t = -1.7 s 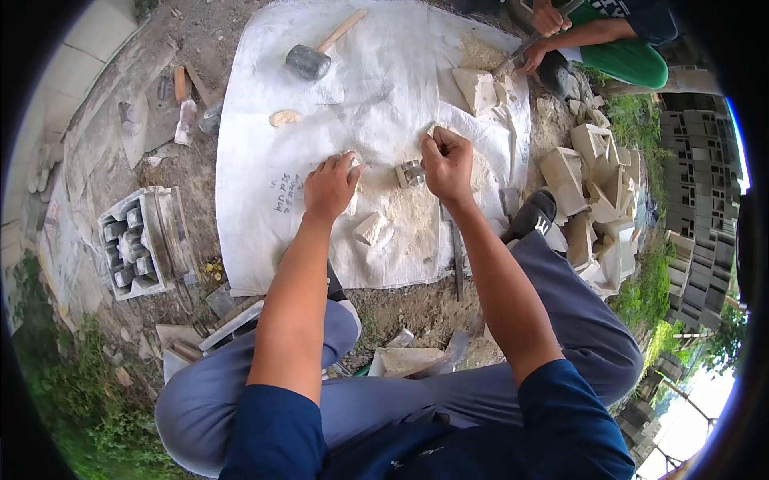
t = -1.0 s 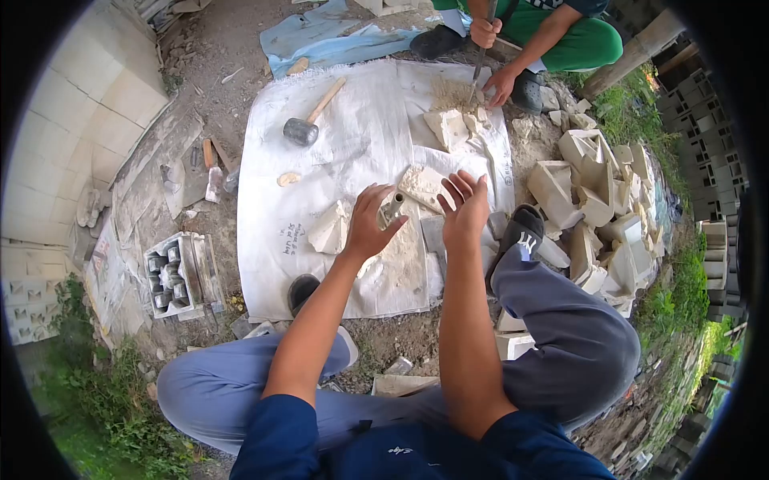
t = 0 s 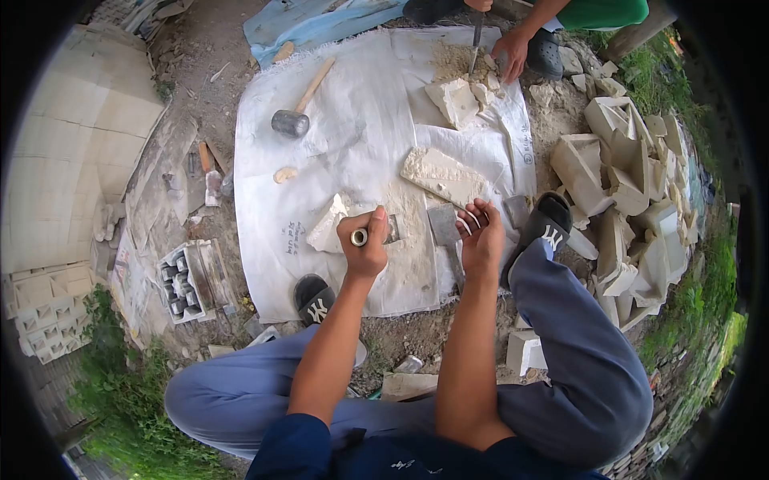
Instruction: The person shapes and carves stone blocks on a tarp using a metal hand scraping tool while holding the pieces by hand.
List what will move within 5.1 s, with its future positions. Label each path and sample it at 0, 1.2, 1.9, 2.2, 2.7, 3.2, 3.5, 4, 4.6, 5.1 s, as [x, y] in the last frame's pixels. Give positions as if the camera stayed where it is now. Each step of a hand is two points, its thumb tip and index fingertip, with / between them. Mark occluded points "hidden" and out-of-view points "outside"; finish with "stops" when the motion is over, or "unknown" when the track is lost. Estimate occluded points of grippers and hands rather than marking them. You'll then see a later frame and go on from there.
metal hammer-like tool with pipe handle: [375, 233] [400, 251] [401, 246] [399, 231] [395, 216] [390, 235] [390, 245] [378, 249] [384, 247] [357, 265]
left hand: [382, 210]/[377, 239] [414, 229]/[407, 255] [400, 221]/[399, 252] [398, 201]/[396, 232] [395, 187]/[388, 217] [387, 212]/[383, 241] [387, 219]/[385, 247] [365, 223]/[367, 250] [406, 244]/[396, 232] [384, 268]/[373, 249]
right hand: [490, 203]/[477, 202] [488, 209]/[474, 208] [492, 211]/[479, 210] [491, 206]/[476, 205] [493, 210]/[479, 208] [494, 209]/[481, 208] [493, 206]/[479, 204] [488, 205]/[473, 204] [382, 230]/[371, 227] [349, 263]/[364, 263]

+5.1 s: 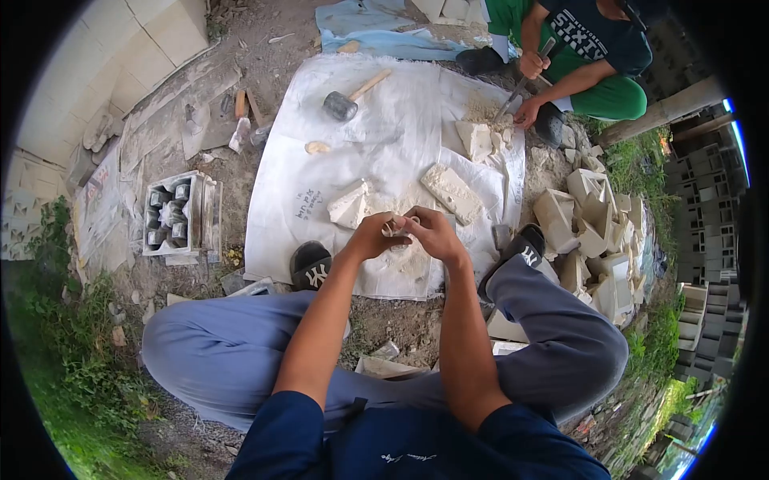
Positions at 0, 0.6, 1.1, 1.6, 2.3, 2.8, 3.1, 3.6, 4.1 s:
metal hammer-like tool with pipe handle: [392, 229] [408, 230] [410, 270] [409, 242] [400, 243] [396, 243] [411, 232] [405, 231] [406, 236]
small cream stone chunk: hidden [369, 230] [377, 245] [372, 240] [371, 242] stops
left hand: [409, 240]/[402, 224] [372, 231]/[358, 226] [380, 254]/[370, 239] [377, 248]/[366, 238] [376, 246]/[366, 236] [377, 247]/[365, 237] [376, 252]/[365, 243] stops
right hand: [401, 218]/[404, 226] [426, 212]/[427, 219] [404, 272]/[411, 287] [412, 252]/[411, 274] [402, 254]/[409, 268] [399, 255]/[408, 269] [406, 238]/[411, 252] [403, 246]/[410, 258] [404, 248]/[412, 262]

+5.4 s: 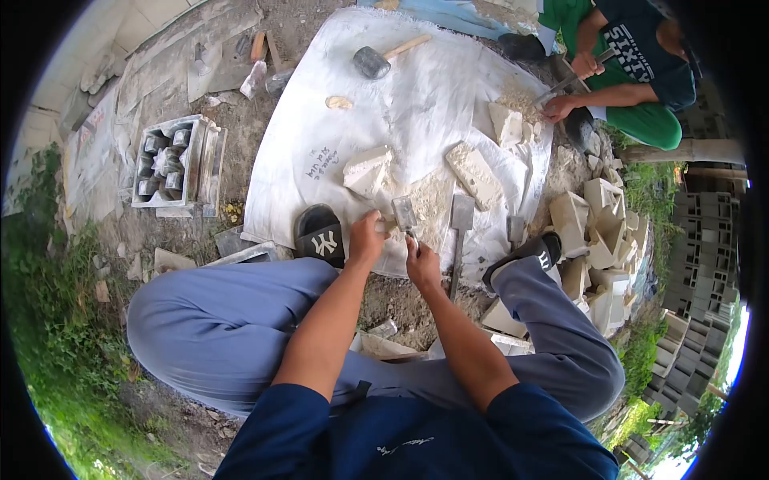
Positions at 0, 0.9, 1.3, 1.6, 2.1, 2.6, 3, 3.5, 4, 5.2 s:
metal hammer-like tool with pipe handle: [407, 226] [435, 224] [421, 231] [416, 228] [414, 218] [444, 211] [441, 216] [431, 223] [430, 225] [443, 215]
right hand: [409, 238]/[416, 253] [434, 234]/[434, 255] [422, 242]/[424, 261] [417, 239]/[421, 260] [416, 232]/[422, 247] [441, 224]/[440, 242] [439, 227]/[440, 248] [431, 236]/[436, 256] [428, 237]/[431, 257] [438, 227]/[440, 243]

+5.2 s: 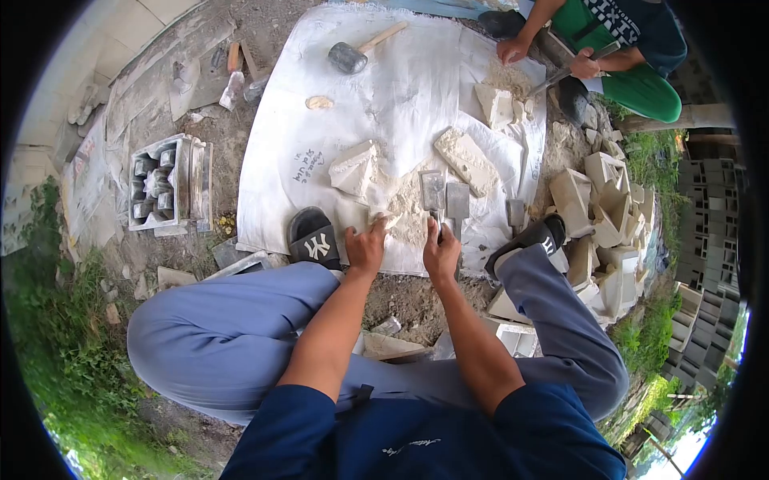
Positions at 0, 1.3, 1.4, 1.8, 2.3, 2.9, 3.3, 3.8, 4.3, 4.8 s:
metal hammer-like tool with pipe handle: [434, 206] [429, 221] [429, 224] [435, 220] [451, 195] [454, 220] [402, 223] [414, 214] [419, 213] [427, 208]
small cream stone chunk: [388, 221] [381, 208] [380, 197] [386, 171] [387, 187] stops
left hand: [385, 231]/[384, 218] [376, 220]/[375, 205] [378, 207]/[377, 191] [387, 167]/[382, 148] [360, 161]/[352, 139] [365, 238]/[367, 209] [372, 243]/[368, 212] [376, 238]/[372, 210] [381, 251]/[381, 235] [380, 249]/[378, 237]
right hand: [429, 219]/[434, 236] [423, 232]/[422, 249] [423, 234]/[420, 247] [432, 233]/[434, 223] [447, 176]/[446, 190] [470, 174]/[465, 216] [393, 198]/[401, 227] [413, 184]/[415, 211] [430, 181]/[430, 212] [445, 164]/[438, 200]

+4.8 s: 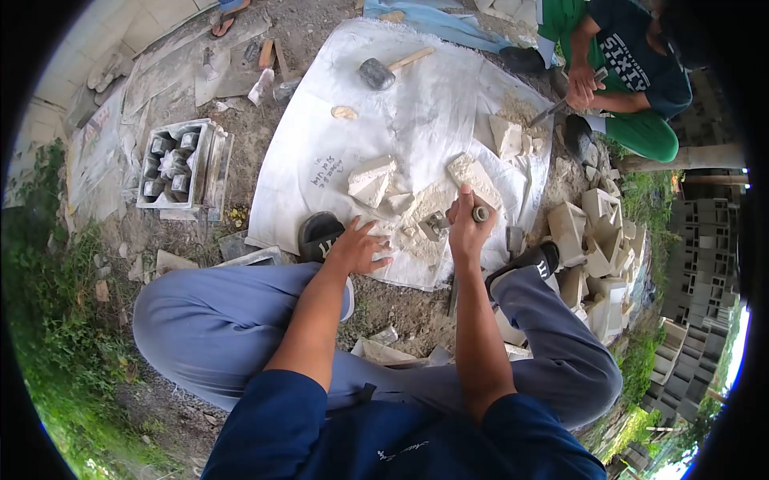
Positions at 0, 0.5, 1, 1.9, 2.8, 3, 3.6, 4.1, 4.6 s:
metal hammer-like tool with pipe handle: [447, 222] [439, 225] [449, 226] [436, 226] [459, 235] [467, 245] [469, 249] [482, 246] [458, 235]
left hand: [390, 259]/[388, 248] [390, 260]/[388, 247] [391, 261]/[392, 233] [392, 264]/[393, 234] [391, 261]/[396, 234] [396, 246]/[398, 228] [406, 241]/[404, 230] [411, 234]/[413, 226] [390, 208]/[392, 203]
right hand: [467, 184]/[457, 216] [446, 190]/[441, 224] [475, 191]/[464, 222] [449, 199]/[440, 226] [468, 207]/[461, 233] [473, 218]/[464, 245] [471, 226]/[464, 249] [490, 221]/[477, 242] [466, 206]/[458, 228]

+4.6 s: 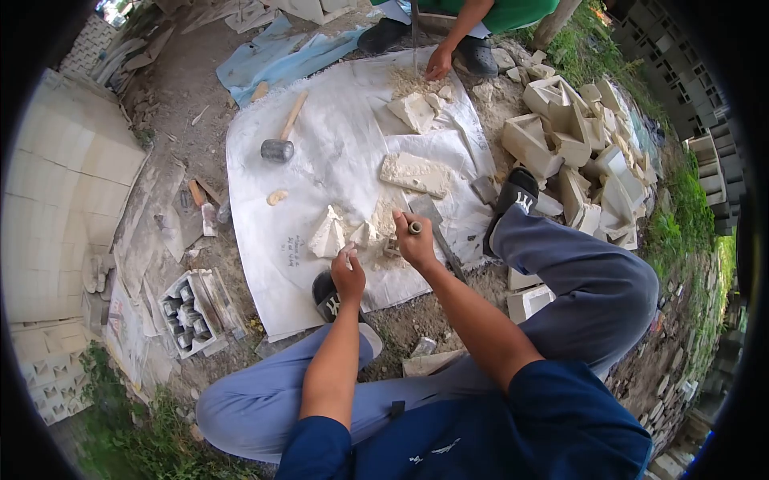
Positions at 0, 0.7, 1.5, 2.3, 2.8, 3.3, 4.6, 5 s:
metal hammer-like tool with pipe handle: [402, 238] [422, 247] [436, 224] [410, 240] [390, 237] [394, 237] [398, 230] [408, 229]
left hand: [349, 249]/[350, 243] [384, 268]/[378, 265] [394, 252]/[386, 242] [346, 255]/[336, 239] [351, 245]/[342, 235] [353, 245]/[343, 236] [347, 242]/[342, 237] [349, 239]/[343, 234]
right hand: [390, 211]/[401, 232] [422, 233]/[421, 245] [446, 201]/[434, 221] [403, 205]/[405, 235] [381, 208]/[386, 232] [393, 201]/[397, 226] [385, 201]/[396, 230] [402, 199]/[407, 223]

